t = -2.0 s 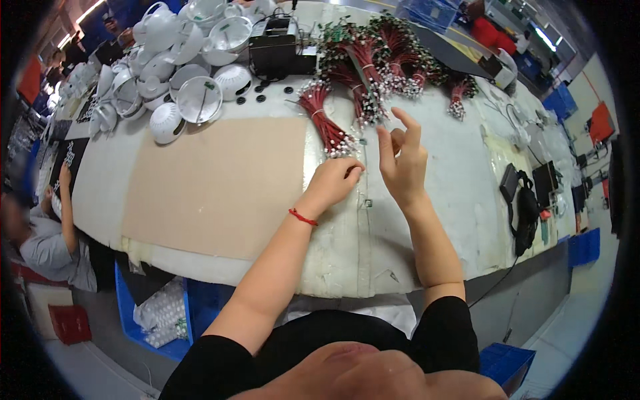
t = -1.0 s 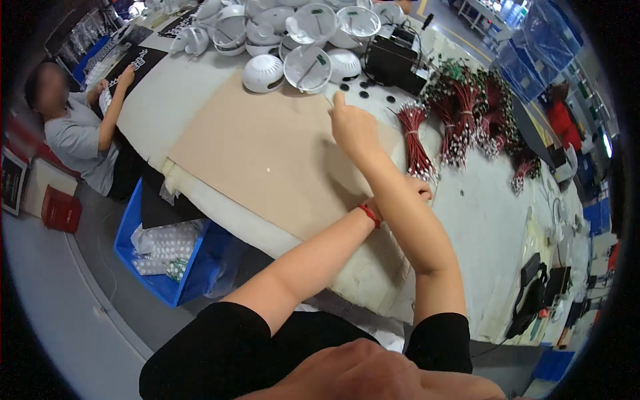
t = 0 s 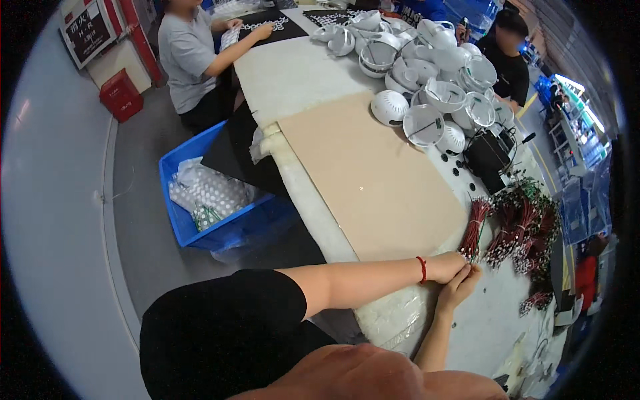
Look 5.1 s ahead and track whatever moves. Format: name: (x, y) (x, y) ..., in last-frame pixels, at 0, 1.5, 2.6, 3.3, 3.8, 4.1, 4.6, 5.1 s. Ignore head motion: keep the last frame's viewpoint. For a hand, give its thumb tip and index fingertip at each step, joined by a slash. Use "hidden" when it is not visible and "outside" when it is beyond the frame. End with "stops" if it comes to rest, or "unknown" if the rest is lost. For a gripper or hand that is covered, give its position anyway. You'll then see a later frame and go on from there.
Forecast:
thin green circuit board strip: (477, 240) (476, 235) (477, 240) (474, 235) (474, 235) (472, 236) (469, 241) (466, 248)
left hand: (462, 277)/(456, 277) (458, 275)/(454, 273) (456, 278)/(454, 275) (457, 275)/(455, 273) (457, 275)/(454, 273) (456, 273)/(453, 272) (452, 274)/(450, 272) (466, 242)/(469, 247)

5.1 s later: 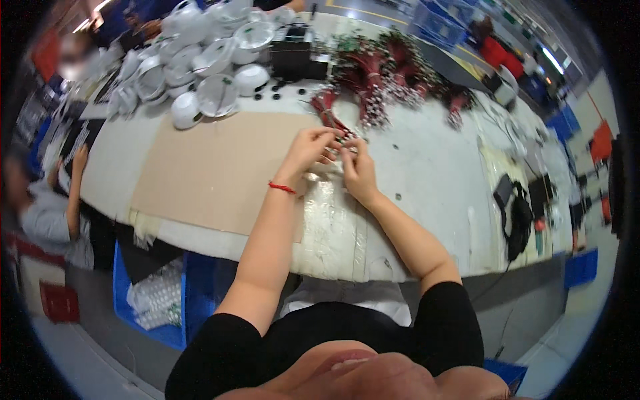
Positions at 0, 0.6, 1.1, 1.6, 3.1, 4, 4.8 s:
thin green circuit board strip: (338, 139) (301, 120) (292, 123) hidden (337, 84) (304, 114) (305, 115)
bundle of red wires with white connectors: (329, 117) (330, 116) (328, 117) (303, 132) (294, 127) (297, 143) (299, 141)
left hand: (331, 136)/(340, 135) (300, 116)/(306, 119) (296, 120)/(301, 121) (295, 116)/(301, 118) (298, 118)/(272, 96) (300, 130)/(279, 109) (299, 132)/(279, 110)
right hand: (345, 152)/(347, 146) (329, 125)/(345, 116) (333, 136)/(339, 128) (305, 149)/(313, 127) (330, 110)/(324, 118) (308, 138)/(302, 130) (310, 139)/(301, 129)

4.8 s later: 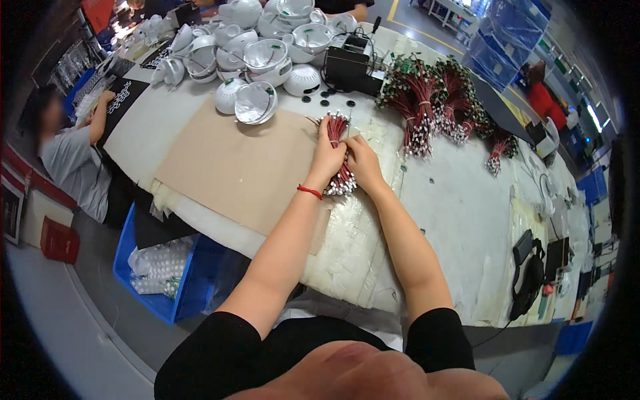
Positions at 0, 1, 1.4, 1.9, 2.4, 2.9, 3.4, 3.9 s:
thin green circuit board strip: (349, 128) (353, 128) (352, 129) (354, 128) (361, 128) (364, 126) (355, 144) (356, 142)
left hand: (340, 144)/(325, 117) (346, 145)/(329, 118) (346, 145)/(329, 119) (346, 146)/(330, 119) (352, 146)/(333, 118) (351, 138)/(338, 109) (334, 145)/(330, 116) (329, 151)/(328, 126)
right hand: (350, 153)/(343, 141) (351, 149)/(345, 141) (352, 151)/(346, 142) (353, 151)/(347, 141) (356, 150)/(351, 142) (359, 145)/(357, 140) (362, 182)/(360, 164) (453, 273)/(455, 256)

